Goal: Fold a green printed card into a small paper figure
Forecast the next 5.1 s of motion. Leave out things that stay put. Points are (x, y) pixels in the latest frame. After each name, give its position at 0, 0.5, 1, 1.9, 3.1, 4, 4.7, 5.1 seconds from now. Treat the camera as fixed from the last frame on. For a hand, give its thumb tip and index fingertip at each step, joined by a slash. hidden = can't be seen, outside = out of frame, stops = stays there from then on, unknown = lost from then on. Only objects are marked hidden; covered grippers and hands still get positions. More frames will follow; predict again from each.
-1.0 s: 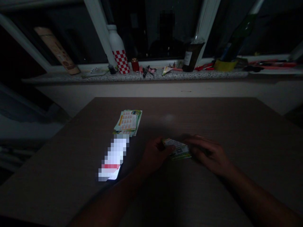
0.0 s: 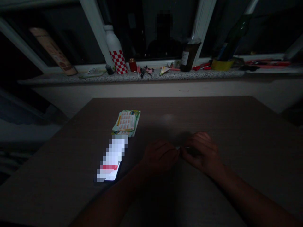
green printed card: (179, 148) (180, 144) (178, 146) (179, 145) (177, 155) (176, 151) (179, 148) (180, 148)
left hand: (176, 154)/(177, 157) (174, 156)/(176, 157) (174, 152)/(174, 153) (174, 148)/(176, 142) (173, 150)/(173, 149) (174, 147)/(174, 148) (176, 152)/(176, 150) (176, 151)/(176, 151)
right hand: (183, 148)/(185, 149) (188, 146)/(187, 138) (187, 147)/(186, 147) (185, 150)/(185, 150) (181, 147)/(180, 148) (181, 155)/(179, 156) (182, 149)/(184, 155) (181, 149)/(185, 156)

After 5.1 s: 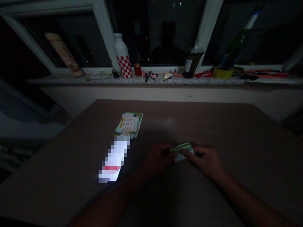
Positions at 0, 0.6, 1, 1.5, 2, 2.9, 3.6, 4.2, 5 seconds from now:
green printed card: (182, 151) (182, 152) (182, 153) (182, 155) (181, 145) (178, 144) (179, 146) stops
left hand: (178, 153)/(178, 154) (177, 154)/(178, 154) (177, 154)/(178, 156) (176, 155)/(177, 159) (174, 148)/(176, 151) (171, 146)/(175, 148) (173, 146)/(175, 149) (174, 148)/(176, 151) (172, 148)/(173, 150)
right hand: (183, 152)/(186, 159) (183, 153)/(186, 159) (182, 153)/(187, 160) (182, 157)/(185, 161) (177, 154)/(177, 151) (181, 150)/(179, 152) (185, 148)/(183, 152) (188, 147)/(186, 154) (191, 146)/(190, 156)

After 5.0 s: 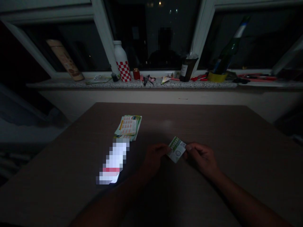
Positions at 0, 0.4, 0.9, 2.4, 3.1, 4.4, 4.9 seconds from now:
green printed card: (177, 149) (172, 152) (174, 155) hidden (177, 150) stops
left hand: (170, 149)/(171, 151) (166, 149)/(164, 153) (169, 156)/(165, 159) (175, 156)/(175, 157) (163, 142)/(164, 141) (174, 152)/(173, 149) (173, 154)/(176, 150)
right hand: (188, 147)/(187, 156) (185, 156)/(181, 151) (185, 156)/(182, 154) (182, 158)/(179, 157) (186, 153)/(185, 153) (182, 148)/(181, 149) (180, 152)/(180, 154)

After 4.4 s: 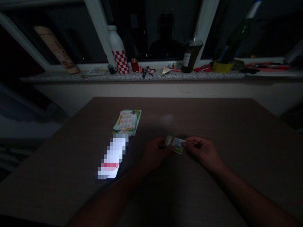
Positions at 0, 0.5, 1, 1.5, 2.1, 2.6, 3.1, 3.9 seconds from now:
left hand: (175, 148)/(173, 144) (173, 150)/(177, 146) (173, 145)/(172, 148) (177, 154)/(171, 134) (166, 154)/(176, 137) (172, 159)/(176, 157) (169, 159)/(173, 158) (171, 150)/(169, 150)
right hand: (182, 144)/(182, 144) (180, 148)/(181, 149) (181, 147)/(180, 139) (181, 151)/(177, 146) (183, 145)/(183, 151) (181, 149)/(184, 155) (180, 152)/(176, 148) (179, 153)/(176, 149)

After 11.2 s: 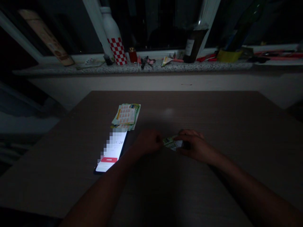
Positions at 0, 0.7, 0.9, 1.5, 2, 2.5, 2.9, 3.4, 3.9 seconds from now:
green printed card: (172, 143) (174, 144) (174, 144) (175, 144) (175, 141) (177, 140) (179, 141) (179, 142) (178, 143)
left hand: (162, 143)/(161, 144) (172, 148)/(174, 143) (172, 147)/(174, 143) (173, 149)/(174, 146) (172, 150)/(173, 145) (174, 145)/(173, 144) (177, 146)/(177, 145) (177, 147)/(176, 146) (176, 146)/(175, 146)
right hand: (179, 150)/(173, 140) (181, 152)/(176, 142) (181, 152)/(175, 143) (181, 153)/(176, 144) (180, 150)/(176, 146) (183, 146)/(180, 146) (182, 147)/(180, 147) stops

